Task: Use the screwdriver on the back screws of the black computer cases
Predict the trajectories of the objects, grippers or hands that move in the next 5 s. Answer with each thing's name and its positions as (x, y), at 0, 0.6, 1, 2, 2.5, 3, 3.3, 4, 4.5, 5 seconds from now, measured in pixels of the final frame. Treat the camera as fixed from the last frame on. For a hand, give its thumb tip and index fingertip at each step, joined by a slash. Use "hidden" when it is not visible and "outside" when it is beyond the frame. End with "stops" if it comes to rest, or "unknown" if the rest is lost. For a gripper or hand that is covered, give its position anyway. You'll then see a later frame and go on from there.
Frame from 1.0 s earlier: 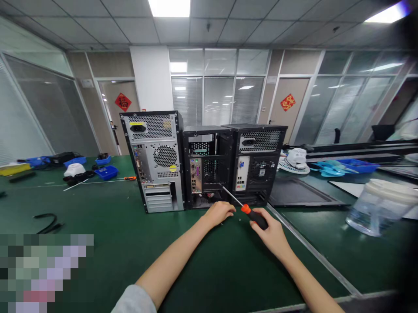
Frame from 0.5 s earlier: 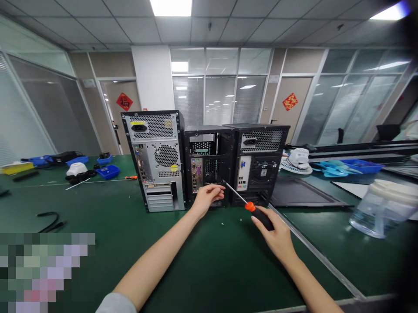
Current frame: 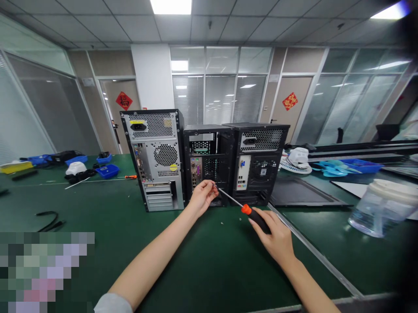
orange and black screwdriver: (248, 211) (246, 213) (246, 213) (246, 215) (247, 225) (246, 229) (246, 229) (244, 227) (242, 226) (241, 228)
small metal screw: (216, 187) (215, 187) (215, 188) (226, 184) hidden hidden hidden hidden hidden hidden
left hand: (212, 183)/(212, 184) (213, 184)/(213, 186) (215, 185)/(213, 186) (217, 196)/(217, 198) (225, 207)/(224, 201) (230, 206)/(224, 199) (227, 204)/(223, 199) stops
right hand: (252, 220)/(252, 209) (251, 223)/(250, 211) (251, 224)/(249, 212) (248, 222)/(250, 229) (249, 230)/(258, 244) (249, 233)/(254, 247) (249, 233)/(252, 245) (247, 231)/(250, 243) (243, 229)/(247, 241) (236, 231)/(248, 231)

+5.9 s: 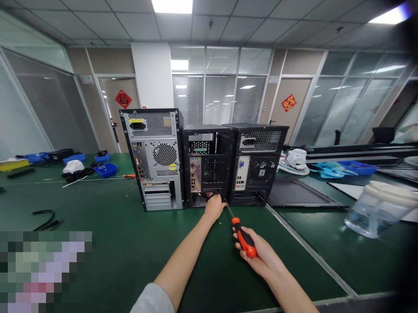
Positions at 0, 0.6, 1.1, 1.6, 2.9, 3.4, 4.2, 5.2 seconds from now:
right hand: (239, 226)/(238, 229) (237, 227)/(236, 228) (242, 228)/(245, 227) (242, 229)/(240, 228) (238, 234)/(233, 229) stops

